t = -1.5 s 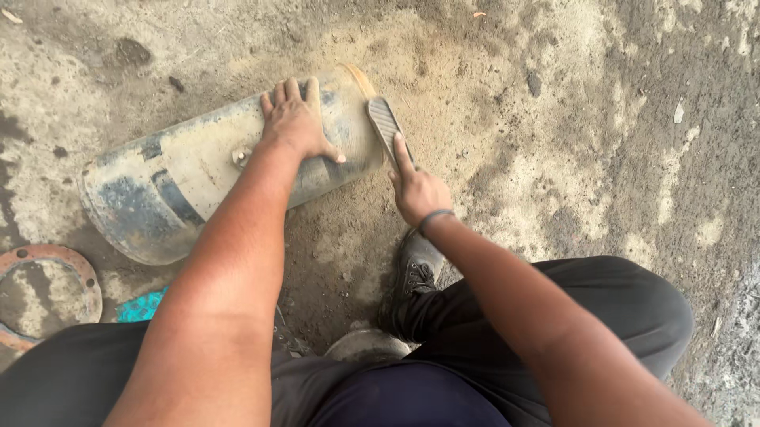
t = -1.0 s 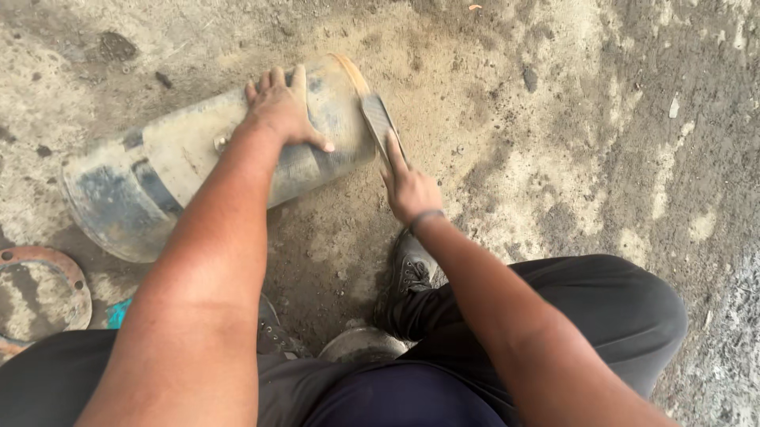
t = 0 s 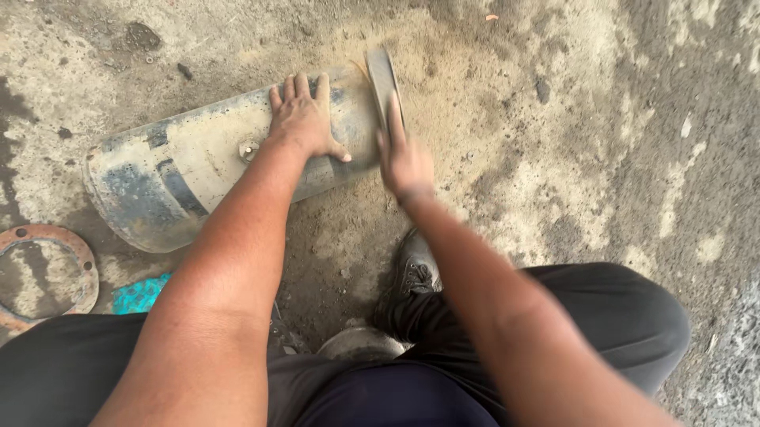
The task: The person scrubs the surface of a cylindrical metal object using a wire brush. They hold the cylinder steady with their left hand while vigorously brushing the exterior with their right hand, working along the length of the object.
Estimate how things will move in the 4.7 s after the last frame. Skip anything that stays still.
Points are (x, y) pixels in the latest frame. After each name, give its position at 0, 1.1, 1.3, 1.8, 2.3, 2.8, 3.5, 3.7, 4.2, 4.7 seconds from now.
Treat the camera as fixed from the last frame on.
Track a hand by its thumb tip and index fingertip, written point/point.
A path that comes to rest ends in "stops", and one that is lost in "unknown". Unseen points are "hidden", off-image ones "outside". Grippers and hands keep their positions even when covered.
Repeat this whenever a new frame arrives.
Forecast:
dusty blue metal cylinder tank: (235, 158) (240, 158) (234, 162) (238, 152) (241, 160) (252, 168) (263, 170) (260, 170) (267, 171) (267, 174)
wire brush: (387, 93) (383, 80) (396, 141) (395, 128) (382, 88) (382, 88) (323, 124) (387, 96) (397, 95) (401, 103)
left hand: (349, 164)/(320, 67) (352, 166)/(325, 72) (348, 166)/(318, 73) (352, 159)/(321, 64) (350, 170)/(319, 74) (341, 186)/(321, 96) (338, 187)/(279, 107) (338, 189)/(279, 107) (339, 193)/(281, 110) (357, 190)/(321, 117)
right hand: (378, 132)/(396, 92) (380, 116)/(395, 76) (392, 167)/(408, 129) (391, 155)/(408, 118) (380, 126)/(396, 88) (382, 116)/(393, 76) (346, 159)/(342, 114) (389, 128)/(400, 90) (397, 135)/(406, 103) (414, 137)/(409, 99)

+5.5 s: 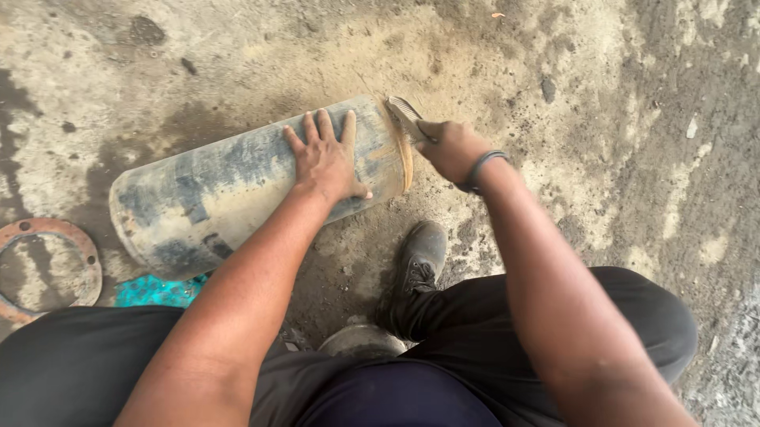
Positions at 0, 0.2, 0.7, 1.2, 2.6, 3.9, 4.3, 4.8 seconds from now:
wire brush: (411, 122) (394, 90) (391, 87) (394, 91) (414, 136) (396, 87) (414, 128) (418, 137)
left hand: (368, 202)/(345, 113) (369, 200)/(350, 110) (374, 205)/(355, 116) (374, 207)/(354, 119) (363, 188)/(363, 135) (373, 201)/(364, 119) (379, 205)/(360, 117) (379, 202)/(358, 108)
right hand: (419, 144)/(418, 131) (390, 96)/(392, 101) (385, 94)/(392, 101) (391, 102)/(399, 109) (420, 155)/(425, 150) (393, 103)/(400, 110) (412, 141)/(418, 134) (427, 167)/(430, 140)

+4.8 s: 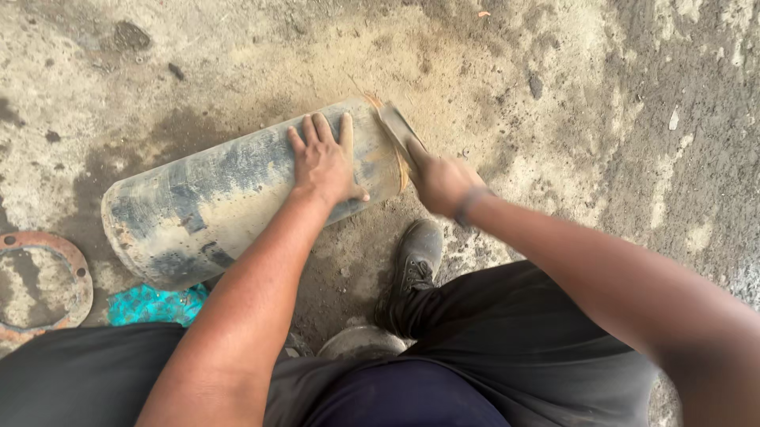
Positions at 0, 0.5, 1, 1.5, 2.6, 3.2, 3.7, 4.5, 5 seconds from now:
dusty blue metal cylinder tank: (254, 193) (255, 192) (250, 191) (246, 184) (251, 177) (260, 169) (263, 170) (254, 162) (355, 122)
wire brush: (404, 138) (415, 148) (409, 144) (420, 143) (384, 91) (382, 97) (372, 99) (389, 80) (436, 70)
left hand: (368, 204)/(342, 111) (367, 199)/(339, 106) (363, 194)/(334, 100) (362, 189)/(335, 96) (332, 192)/(293, 108) (269, 209)/(219, 133) (276, 210)/(224, 127) (136, 165)/(85, 202) (285, 162)/(230, 175)
right hand: (414, 167)/(415, 140) (423, 174)/(426, 146) (415, 176)/(419, 142) (428, 172)/(430, 147) (378, 130)/(394, 87) (375, 129)/(389, 114) (376, 128)/(378, 93) (368, 126)/(408, 86) (410, 105)/(452, 79)

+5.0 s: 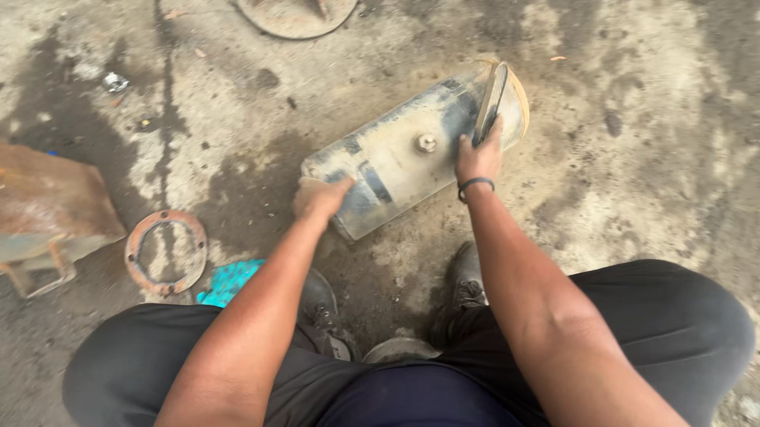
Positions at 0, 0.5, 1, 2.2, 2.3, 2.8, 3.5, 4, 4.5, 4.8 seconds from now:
dusty blue metal cylinder tank: (413, 149) (427, 136) (431, 147) (429, 146) (430, 145) (428, 147) (424, 145) (424, 146) (426, 145) (428, 138)
wire brush: (489, 107) (411, 118) (428, 124) (388, 151) (357, 171) (426, 88) (410, 123) (439, 101) (440, 106) (403, 140)
left hand: (352, 179)/(310, 188) (368, 185)/(323, 163) (380, 209)/(319, 154) (379, 205)/(315, 158) (375, 198)/(315, 159) (378, 206)/(316, 156) stops
right hand: (464, 136)/(504, 115) (421, 158)/(440, 111) (426, 153)/(438, 123) (388, 186)/(400, 142) (373, 208)/(372, 169) (419, 148)/(430, 132) (415, 155)/(418, 160) (430, 142)/(428, 149) (442, 134)/(434, 156) (417, 159)/(419, 185)

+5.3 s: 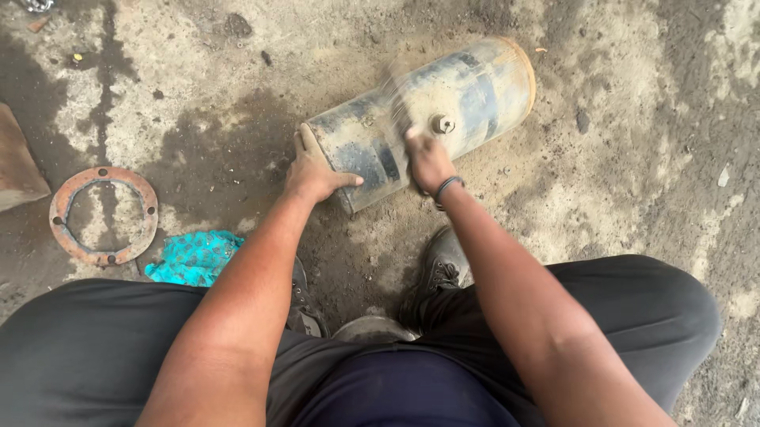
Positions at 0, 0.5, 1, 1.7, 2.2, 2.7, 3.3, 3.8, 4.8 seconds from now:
wire brush: (404, 113) (421, 86) (439, 79) (445, 85) (444, 92) (413, 110) (439, 91) (393, 123) (372, 120)
right hand: (408, 132)/(402, 152) (423, 112)/(414, 137) (433, 108)/(428, 132) (439, 114)/(437, 133) (439, 120)/(431, 141) (419, 139)/(421, 158) (438, 121)/(434, 137) (412, 147)/(414, 156) (385, 139)/(395, 157)

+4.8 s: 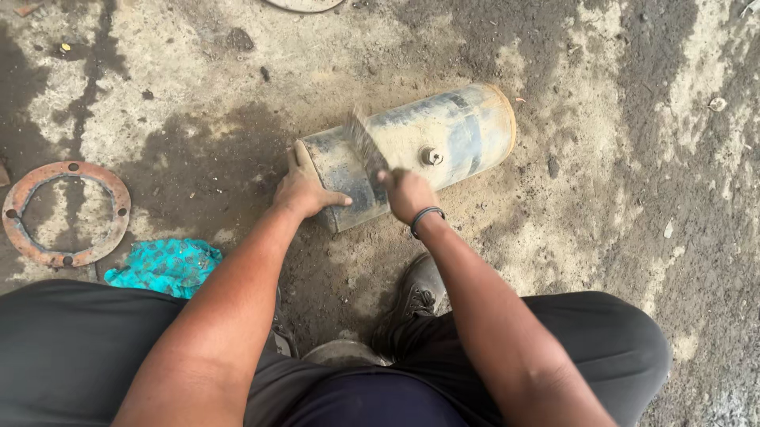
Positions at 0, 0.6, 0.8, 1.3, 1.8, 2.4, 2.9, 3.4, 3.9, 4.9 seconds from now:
wire brush: (369, 149) (396, 117) (400, 103) (356, 154) (355, 152) (420, 117) (333, 153) (343, 157) (396, 140) (366, 154)
right hand: (380, 168)/(387, 186) (397, 155)/(394, 166) (398, 145)/(395, 160) (363, 180)/(374, 191) (366, 181)/(376, 187) (419, 165)/(428, 137) (356, 191)/(352, 164) (365, 196)/(362, 170) (381, 187)/(398, 148) (345, 204)/(348, 166)

